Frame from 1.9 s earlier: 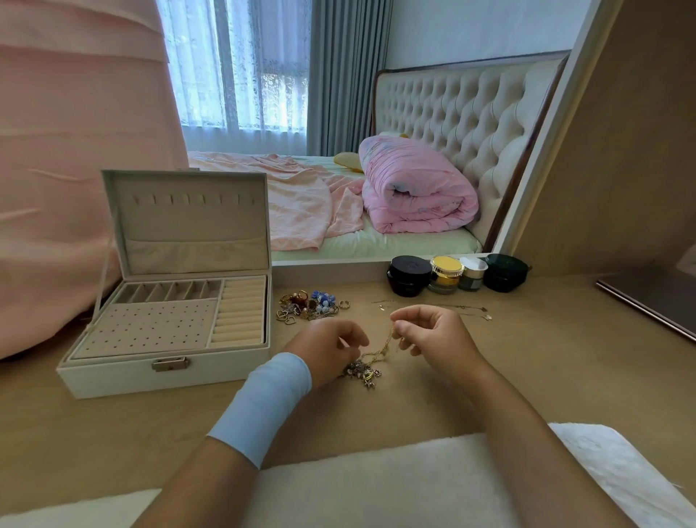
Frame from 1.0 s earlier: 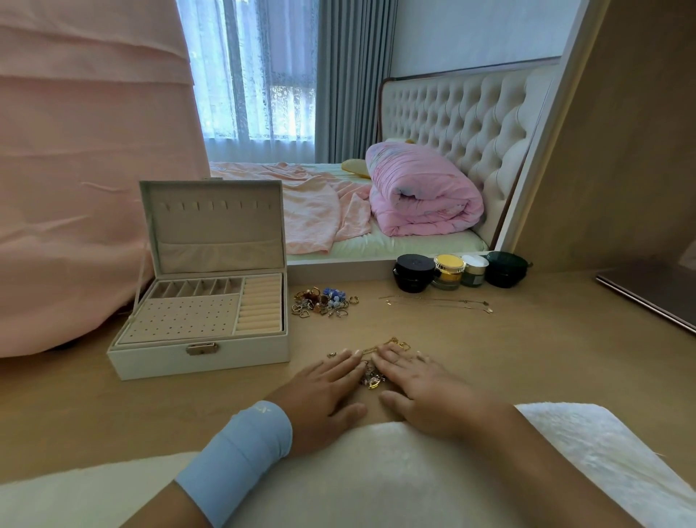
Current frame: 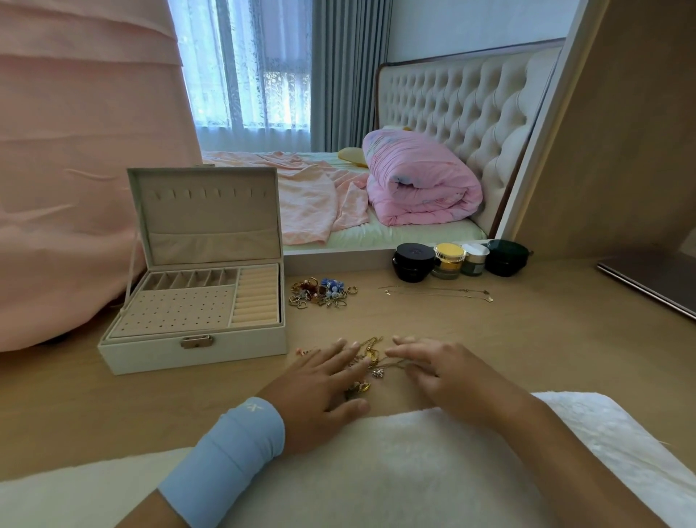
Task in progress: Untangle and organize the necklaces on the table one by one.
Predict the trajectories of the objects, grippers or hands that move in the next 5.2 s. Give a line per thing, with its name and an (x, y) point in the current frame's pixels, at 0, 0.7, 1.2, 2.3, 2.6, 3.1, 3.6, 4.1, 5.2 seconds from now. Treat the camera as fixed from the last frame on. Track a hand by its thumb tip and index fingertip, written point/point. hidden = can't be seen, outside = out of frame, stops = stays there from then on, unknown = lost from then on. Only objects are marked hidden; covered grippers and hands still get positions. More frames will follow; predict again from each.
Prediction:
thin chain necklace with small bead: (389, 364) (397, 361) (400, 359) (417, 315) (410, 327) (389, 345) (394, 353) (419, 344) (430, 319)
tangled gold charm necklaces: (370, 351) (366, 361) (364, 368) (367, 355) stops
tangled silver charm necklaces: (363, 383) (352, 385) (345, 387) (339, 381) stops
left hand: (368, 402)/(376, 354) (377, 366)/(389, 343) (378, 327)/(387, 305) (379, 311)/(386, 321) (354, 317)/(356, 324) (372, 298)/(385, 304) (370, 317)/(375, 325) (396, 307)/(401, 313) (376, 313)/(394, 291)
right hand: (405, 365)/(380, 348) (403, 368)/(401, 363) (415, 353)/(420, 355) (475, 290)/(460, 292) (446, 320)/(444, 330) (391, 321)/(382, 306) (381, 322)/(378, 326) (395, 305)/(394, 298) (482, 323)/(481, 300)

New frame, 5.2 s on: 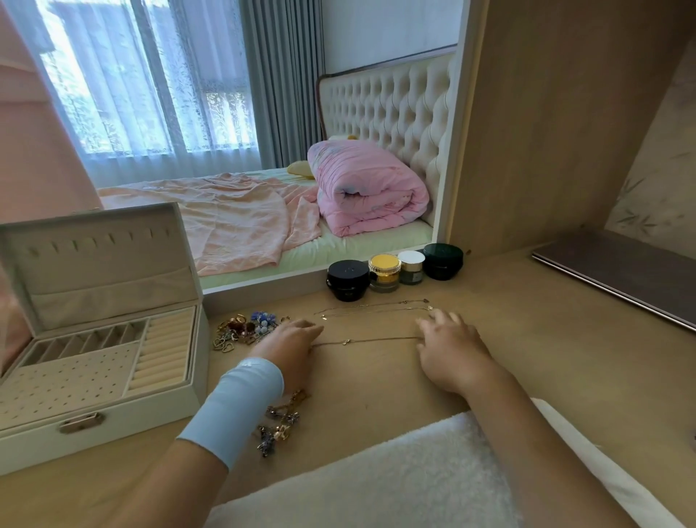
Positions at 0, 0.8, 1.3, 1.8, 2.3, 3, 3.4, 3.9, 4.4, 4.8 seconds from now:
thin chain necklace with small bead: (368, 341) (382, 320) stops
tangled gold charm necklaces: (294, 405) (294, 405) (294, 405) (278, 393) (254, 401) (231, 412) (231, 412) (231, 412) (231, 412) (247, 409)
tangled silver charm necklaces: (268, 438) (268, 438) (268, 438) (277, 430) (271, 434) (293, 414) (286, 414) (266, 460) (249, 458) (255, 459)
left hand: (305, 345)/(324, 317) (355, 344)/(341, 308) (266, 367)/(284, 345) (270, 428)/(279, 374) (233, 419)/(264, 397) (247, 429)/(264, 422) (219, 418)/(228, 428) (224, 463)/(218, 484) (213, 449)/(227, 444) (238, 452)/(248, 448)
right hand: (417, 338)/(416, 312) (400, 330)/(419, 300) (310, 384)/(287, 365) (310, 391)/(285, 375) (292, 404)/(281, 398) (286, 408)/(288, 414) (291, 389)/(287, 405) (269, 436)/(254, 432) (265, 441)/(255, 434) (292, 397)/(284, 393)

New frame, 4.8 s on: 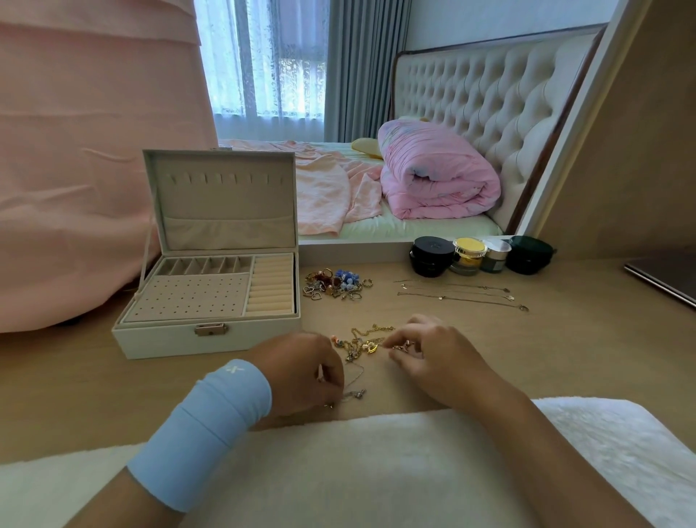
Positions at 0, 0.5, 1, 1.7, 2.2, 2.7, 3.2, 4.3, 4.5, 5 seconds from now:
tangled gold charm necklaces: (365, 345) (384, 350) (417, 344) (426, 315) (403, 322) (422, 326) (423, 338) (431, 332) (437, 335) (430, 344)
tangled silver charm necklaces: (348, 394) (355, 378) (352, 396) (359, 377) stops
left hand: (342, 382)/(348, 382) (361, 385)/(376, 370) (403, 356)/(412, 351) (425, 320)/(422, 305) (405, 313)/(406, 313) (394, 317)/(413, 308) (402, 350)/(400, 342) (372, 325)/(383, 319) (372, 323)/(382, 319) (367, 319)/(382, 314)
right hand: (387, 348)/(378, 343) (418, 342)/(404, 333) (418, 343)/(409, 335) (429, 301)/(430, 298) (436, 295)/(430, 285) (448, 300)/(440, 292) (422, 328)/(420, 317) (483, 291)/(467, 297) (500, 289)/(483, 289) (456, 289)/(445, 300)

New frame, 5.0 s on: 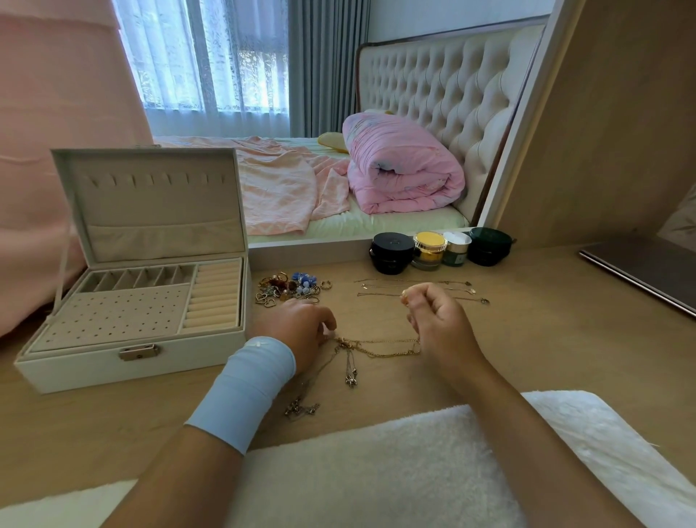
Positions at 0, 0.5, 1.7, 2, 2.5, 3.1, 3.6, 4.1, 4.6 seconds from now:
tangled gold charm necklaces: (383, 352) (371, 351) (380, 349) (388, 346) (356, 350) (386, 345) (390, 341) (376, 338) (372, 348)
tangled silver charm necklaces: (310, 392) (328, 393) (307, 430) (314, 413) (306, 426) (316, 407) stops
left hand: (323, 326)/(339, 319) (346, 379)/(332, 346) (356, 392)/(364, 345) (331, 396)/(330, 345) (342, 380)/(343, 351) (359, 338)/(362, 321) (354, 312)/(358, 317) (358, 278)/(367, 282) (354, 291)/(348, 294)
right hand: (411, 289)/(401, 301) (383, 334)/(385, 336) (381, 319)/(372, 314) (397, 313)/(388, 308) (356, 340)/(351, 337) (390, 319)/(379, 313) (399, 332)/(388, 319) (369, 328)/(367, 321) (411, 296)/(410, 303)

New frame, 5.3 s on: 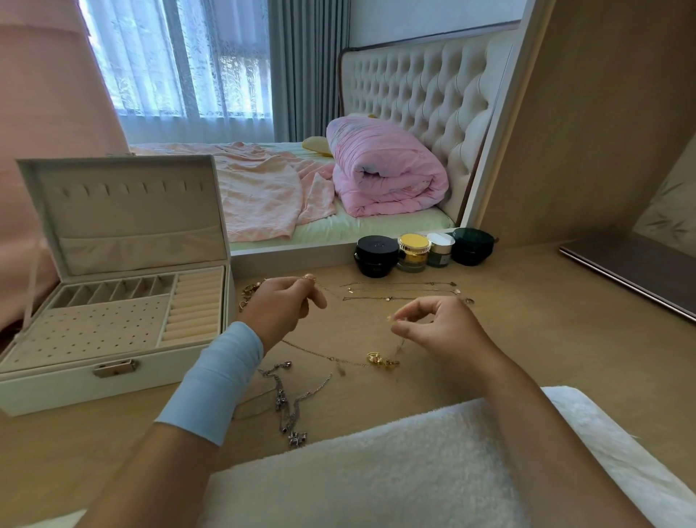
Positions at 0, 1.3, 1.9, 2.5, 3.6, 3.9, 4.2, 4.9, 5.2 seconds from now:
tangled gold charm necklaces: (377, 359) (387, 364) (375, 354) (349, 355) (354, 331) (349, 325) (356, 326) (353, 347) (341, 355)
left hand: (309, 272)/(324, 305) (377, 341)/(379, 340) (358, 312)/(365, 315) (341, 280)/(349, 286) (338, 288)/(344, 299) (347, 298)/(342, 305) (358, 321)/(364, 331) (344, 310)/(347, 332) (326, 310)/(329, 334)
right hand: (391, 322)/(393, 317) (422, 336)/(407, 333) (372, 338)/(360, 325) (367, 325)/(356, 335) (364, 329)/(353, 323) (373, 320)/(364, 328) (374, 309)/(366, 316) (359, 372)/(355, 358) (347, 396)/(335, 338)

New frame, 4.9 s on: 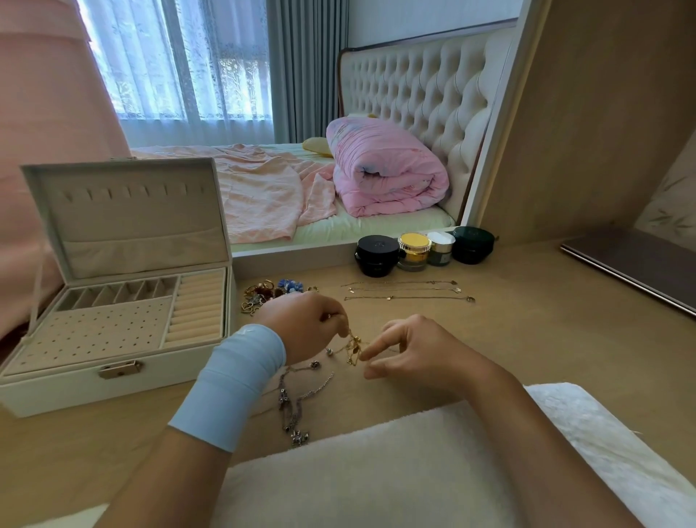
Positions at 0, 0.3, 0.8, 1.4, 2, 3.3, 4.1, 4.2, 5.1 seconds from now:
tangled gold charm necklaces: (355, 347) (342, 354) outside outside outside (222, 524) outside outside outside
left hand: (345, 310)/(348, 332) (326, 311)/(330, 334) outside outside outside (195, 483)/(209, 493) (187, 484)/(193, 487) (186, 495)/(187, 493) (101, 467)/(101, 481)
right hand: (361, 371)/(357, 358) (348, 396)/(336, 338) outside/(239, 508) outside outside (277, 453)/(269, 486) outside/(204, 523) (200, 502)/(208, 515) (250, 410)/(244, 416)

